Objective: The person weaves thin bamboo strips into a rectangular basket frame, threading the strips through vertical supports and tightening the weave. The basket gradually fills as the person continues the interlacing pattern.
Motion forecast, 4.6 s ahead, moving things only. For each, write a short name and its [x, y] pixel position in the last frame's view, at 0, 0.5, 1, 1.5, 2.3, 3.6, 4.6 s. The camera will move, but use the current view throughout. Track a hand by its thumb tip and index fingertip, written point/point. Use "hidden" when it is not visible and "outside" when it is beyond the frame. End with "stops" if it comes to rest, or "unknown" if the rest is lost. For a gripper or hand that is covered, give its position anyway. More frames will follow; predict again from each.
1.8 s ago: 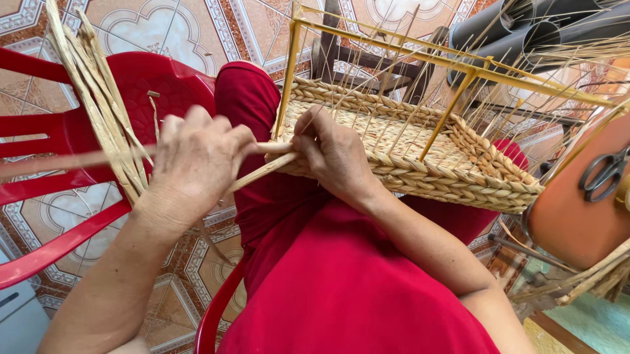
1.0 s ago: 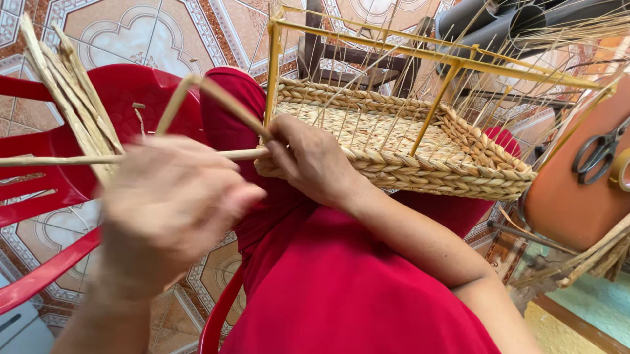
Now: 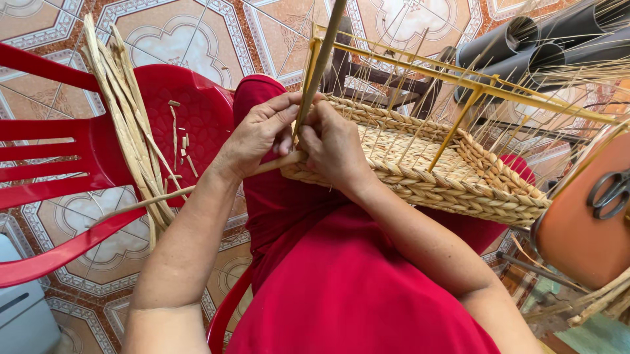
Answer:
rectangular woven basket with yellow frame: [415, 149] [414, 145] [414, 142] [409, 141] [401, 142] [412, 144] [411, 141]
long dried weaving strand: [187, 191] [235, 187] [235, 187] [235, 187] [225, 191] [309, 63] [315, 77]
long dried weaving strand: [323, 54] [270, 97] [207, 92] [194, 99] [184, 76] [220, 144] [200, 164]
left hand: [294, 108]/[313, 98] [250, 122]/[257, 120] [187, 92]/[197, 99] [203, 154]/[210, 168] [298, 211]/[274, 170] [289, 137]/[299, 124] [284, 150]/[295, 132]
right hand: [303, 125]/[307, 126] [329, 122]/[316, 108] [344, 116]/[333, 106] [280, 123]/[273, 108] [263, 114]/[269, 114] [313, 114]/[311, 92] [334, 179]/[317, 162]

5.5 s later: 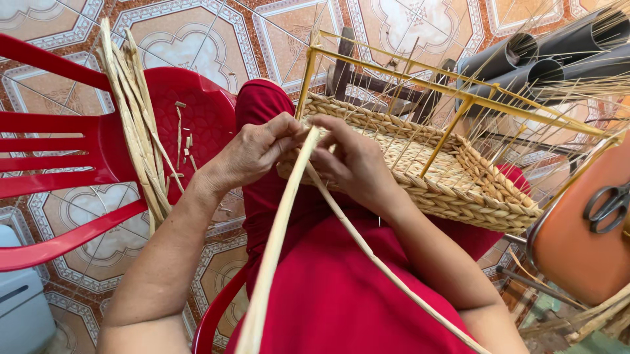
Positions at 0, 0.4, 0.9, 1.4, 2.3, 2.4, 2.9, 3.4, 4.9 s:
long dried weaving strand: [372, 256] [375, 246] [377, 243] [459, 90] [374, 212] [372, 212] [452, 140] [382, 107] [427, 163]
long dried weaving strand: [278, 231] [447, 124] [367, 173] [418, 206] [416, 198] [416, 195] [418, 185] [364, 189] [371, 190]
left hand: [297, 136]/[306, 128] [304, 139]/[306, 134] [301, 131]/[307, 133] [311, 142]/[311, 140] [313, 136]/[318, 133] [305, 130]/[305, 123] [332, 154]/[329, 147] [327, 143]/[328, 142] [339, 138]/[336, 128]
right hand: [319, 151]/[319, 124] [340, 159]/[343, 121] [362, 186]/[367, 170] [344, 161]/[333, 146] [375, 179]/[385, 176] [374, 181]/[383, 176] [371, 167]/[371, 156] [342, 162]/[344, 155] [376, 202]/[383, 193]

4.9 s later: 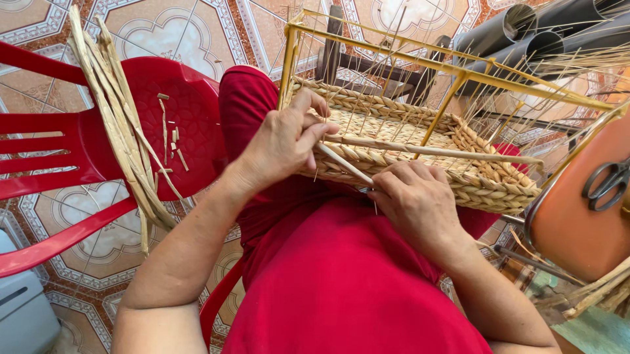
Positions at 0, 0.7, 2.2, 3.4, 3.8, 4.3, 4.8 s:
rectangular woven basket with yellow frame: [404, 133] [403, 136] [395, 136] [395, 136] [395, 136] [388, 134] [396, 135]
long dried weaving strand: [423, 149] [373, 105] [393, 198] [393, 198] [393, 198] [393, 198] [362, 175]
long dried weaving strand: [366, 179] [432, 209] [417, 169] [417, 169] [417, 169] [417, 169] [442, 175]
thick dried strand with tapered tip: hidden hidden hidden [457, 193] [544, 205] [507, 191] [453, 189]
left hand: [330, 127]/[326, 116] [332, 132]/[331, 132] [167, 83]/[168, 79] [329, 193]/[334, 175] [329, 174]/[333, 161] [340, 143]/[341, 132] [333, 149]/[331, 145]
right hand: [372, 193]/[378, 183] [355, 146]/[353, 143] [472, 174]/[468, 154] [547, 220]/[527, 195] outside [498, 201]/[508, 191] [363, 151]/[368, 142]

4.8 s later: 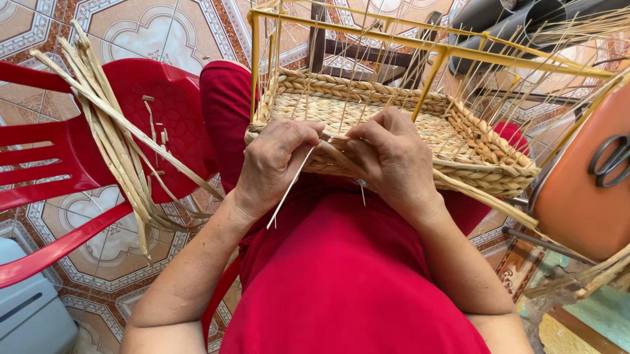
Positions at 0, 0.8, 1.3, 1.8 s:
long dried weaving strand: [354, 167] [340, 156] [424, 96] [444, 153]
long dried weaving strand: [438, 162] [434, 164] [418, 164] [364, 203]
thick dried strand with tapered tip: [443, 179] [453, 187] [470, 196] [450, 204]
left hand: [317, 143]/[313, 139] [325, 129]/[319, 121] [339, 134]/[334, 128] [340, 138]/[339, 140]
right hand: [348, 143]/[353, 133] [337, 160]/[350, 147] [375, 151]/[369, 138] [360, 160]/[361, 149]

